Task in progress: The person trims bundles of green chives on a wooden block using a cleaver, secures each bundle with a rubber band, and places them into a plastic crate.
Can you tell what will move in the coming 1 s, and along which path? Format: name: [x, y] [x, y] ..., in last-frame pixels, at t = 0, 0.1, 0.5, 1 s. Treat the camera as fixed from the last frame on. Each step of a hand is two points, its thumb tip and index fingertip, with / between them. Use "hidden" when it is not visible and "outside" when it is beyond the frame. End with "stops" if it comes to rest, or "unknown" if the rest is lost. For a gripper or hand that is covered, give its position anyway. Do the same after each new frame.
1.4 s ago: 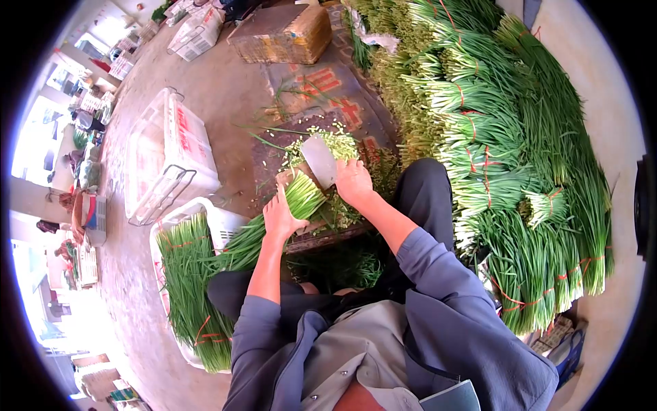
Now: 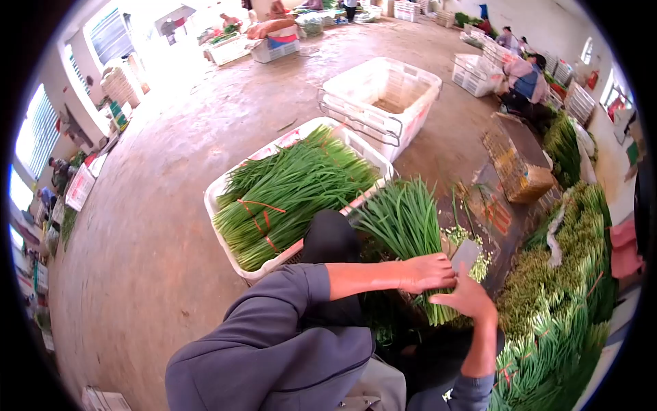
banded bundle of green chives: [416, 247] [420, 237] [439, 243] [420, 254]
left hand: [437, 287]/[451, 282] [439, 284]/[450, 280] [412, 265]/[411, 247] [409, 238]/[427, 250]
right hand: [439, 299]/[464, 262] [427, 299]/[458, 259] [431, 282]/[440, 274] [419, 291]/[443, 278]

